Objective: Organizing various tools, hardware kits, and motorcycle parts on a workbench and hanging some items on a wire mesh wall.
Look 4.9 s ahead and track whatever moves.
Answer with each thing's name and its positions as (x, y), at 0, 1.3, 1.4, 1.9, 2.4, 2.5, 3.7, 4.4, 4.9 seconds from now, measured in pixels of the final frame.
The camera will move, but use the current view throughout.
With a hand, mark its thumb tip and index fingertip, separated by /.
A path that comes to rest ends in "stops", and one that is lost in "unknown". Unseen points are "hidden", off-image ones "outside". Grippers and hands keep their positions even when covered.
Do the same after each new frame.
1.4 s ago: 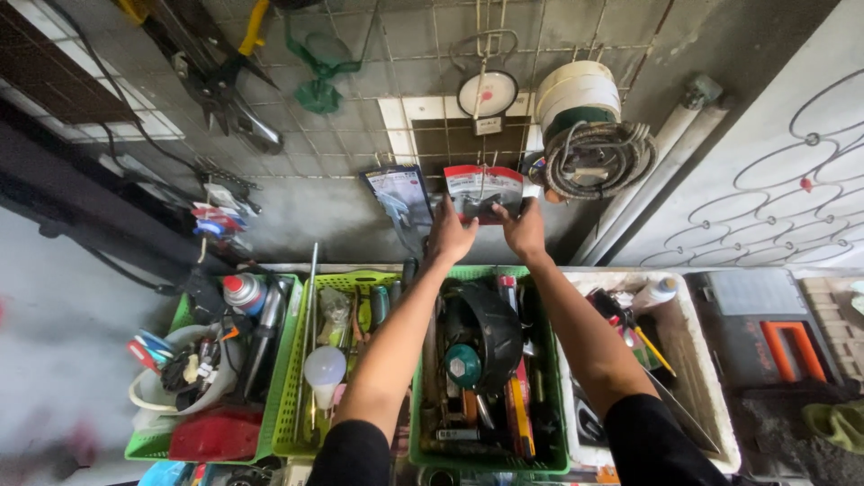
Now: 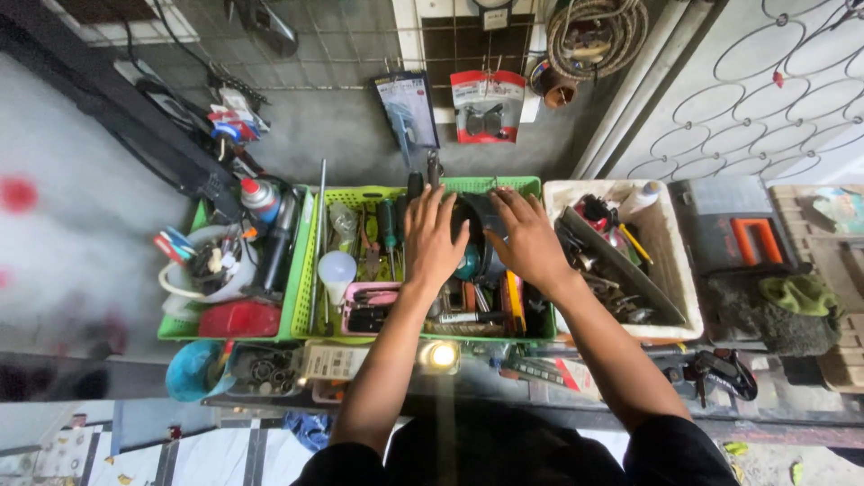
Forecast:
Ryobi drill bit pack: (556, 373) (556, 373) (556, 373) (556, 373) (569, 374) (569, 374) (570, 389) (511, 332) (500, 333)
left hand: (466, 220)/(450, 193) (534, 361)/(525, 335) (538, 366)/(530, 342) (551, 378)/(550, 364) (547, 388)/(549, 368) (546, 387)/(548, 366) (541, 409)/(542, 379) (515, 367)/(506, 350) (504, 369)/(494, 352)
right hand: (487, 234)/(494, 194) (565, 355)/(573, 333) (574, 359)/(578, 341) (579, 399)/(578, 364) (579, 392)/(578, 362) (582, 388)/(578, 361) (594, 398)/(585, 376) (594, 392)/(592, 375) (554, 382)/(550, 372)

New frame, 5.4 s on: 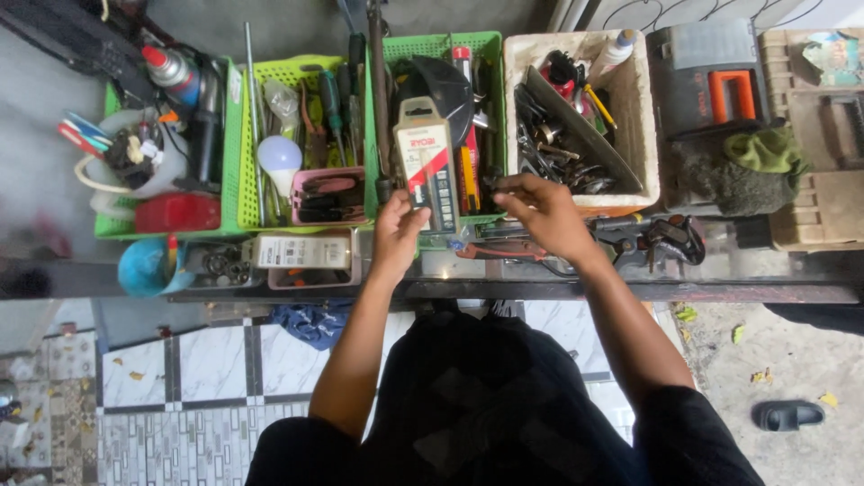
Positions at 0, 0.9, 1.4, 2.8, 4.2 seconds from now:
Ryobi drill bit pack: (427, 167) (433, 27) outside outside outside
left hand: (429, 211)/(424, 197) (421, 61)/(421, 50) (417, 20)/(417, 14) outside (432, 103)/(415, 71)
right hand: (502, 198)/(499, 184) (452, 57)/(456, 49) (440, 13)/(445, 10) outside (451, 115)/(452, 69)

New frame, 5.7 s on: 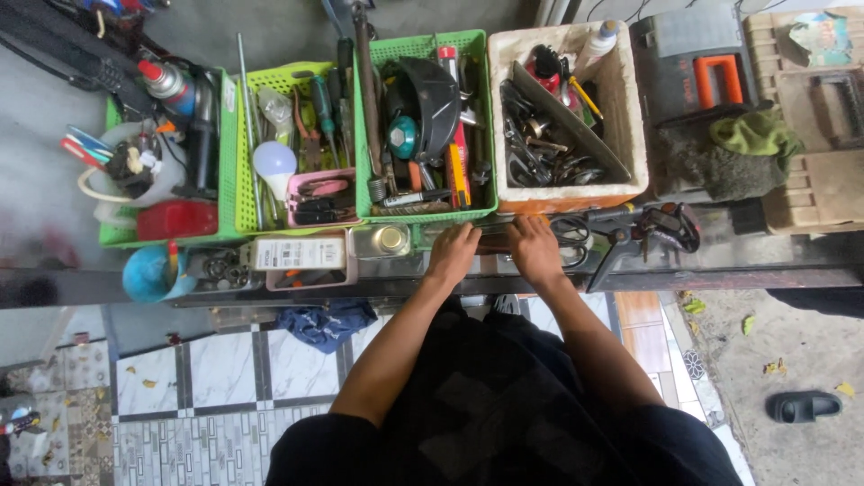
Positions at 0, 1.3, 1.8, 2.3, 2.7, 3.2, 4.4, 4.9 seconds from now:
yellow carded pack with black tool: hidden (483, 200) (465, 173) (416, 60) outside outside outside outside
left hand: (470, 242)/(477, 231) (481, 233)/(475, 216) (465, 201)/(461, 193) (408, 80)/(406, 77) (385, 2)/outside outside outside outside
right hand: (514, 236)/(510, 228) (495, 223)/(493, 212) (484, 188)/(486, 180) (437, 75)/(438, 68) outside outside outside outside

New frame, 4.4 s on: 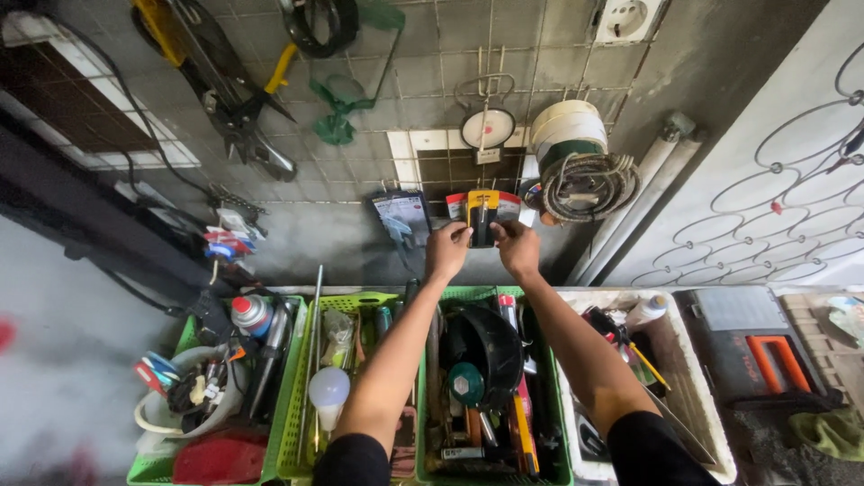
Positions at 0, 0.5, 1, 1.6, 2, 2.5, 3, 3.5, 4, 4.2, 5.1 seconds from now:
left hand: (471, 229)/(466, 226) (466, 267)/(457, 251) (478, 351)/(465, 329) (520, 466)/(510, 442) outside outside outside outside outside outside outside
right hand: (493, 223)/(497, 226) (495, 268)/(499, 255) (514, 369)/(515, 340) (547, 477)/(548, 446) outside outside outside outside outside outside outside

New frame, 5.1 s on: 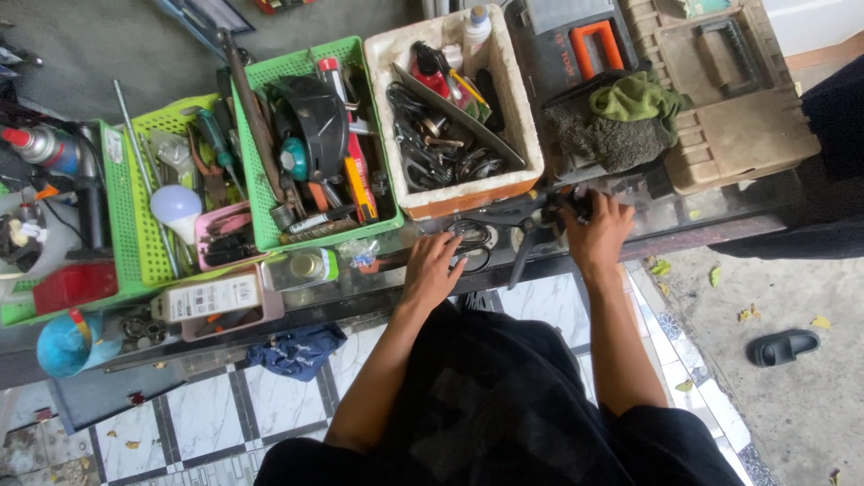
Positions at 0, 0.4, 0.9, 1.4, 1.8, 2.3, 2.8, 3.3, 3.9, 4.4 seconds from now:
black headlamp with red-patterned strap: (578, 205) (560, 207) (556, 211) (556, 211) (547, 207) (567, 208) (557, 211) (554, 216) (460, 219) (380, 235)
left hand: (465, 259)/(457, 237) (462, 257)/(455, 235) (444, 251)/(434, 227) (434, 259)/(423, 231) (446, 260)/(437, 232) (459, 260)/(452, 235) (462, 263)/(455, 240) (465, 262)/(456, 236) (474, 251)/(465, 218) (382, 260)/(395, 229)
right hand: (562, 211)/(586, 191) (550, 220)/(580, 189) (480, 239)/(488, 210) (483, 233)/(490, 205) (531, 223)/(565, 182) (556, 217)/(584, 192) (542, 219)/(577, 183) (534, 211)/(570, 191) (481, 190)/(485, 160) (398, 235)/(393, 167)

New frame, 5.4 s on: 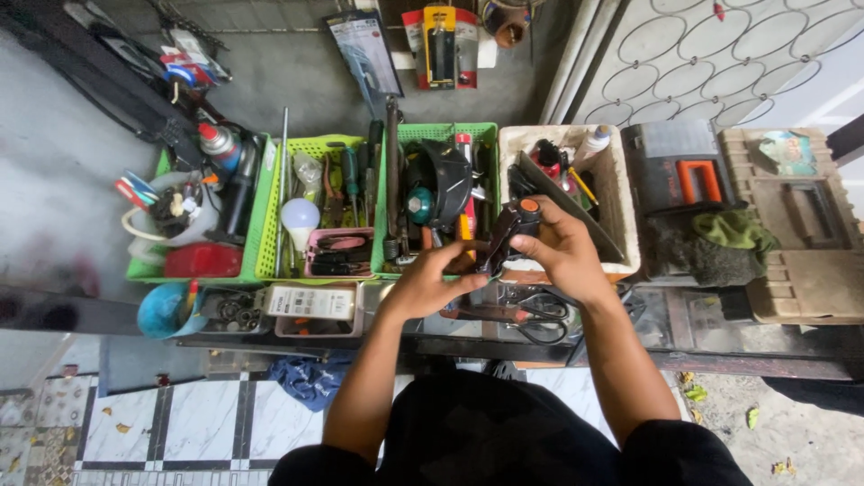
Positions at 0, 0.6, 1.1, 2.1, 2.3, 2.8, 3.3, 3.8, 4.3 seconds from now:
black headlamp with red-patterned strap: (510, 234) (462, 202) (451, 196) (450, 207) (449, 203) (429, 173) (425, 161) (435, 170) (438, 182)
left hand: (484, 281)/(486, 251) (457, 240)/(464, 250) (436, 234)/(438, 237) (435, 224)/(440, 188) (436, 217)/(435, 185) (421, 187)/(412, 163) (431, 196)/(424, 173) (432, 198)/(428, 168) (442, 210)/(435, 180)
right hand: (514, 240)/(511, 208) (480, 196)/(480, 158) (466, 180)/(455, 173) (454, 189)/(447, 209) (455, 186)/(448, 207) (436, 201)/(436, 169) (444, 178)/(442, 148) (470, 160)/(464, 161) (453, 177)/(442, 169)

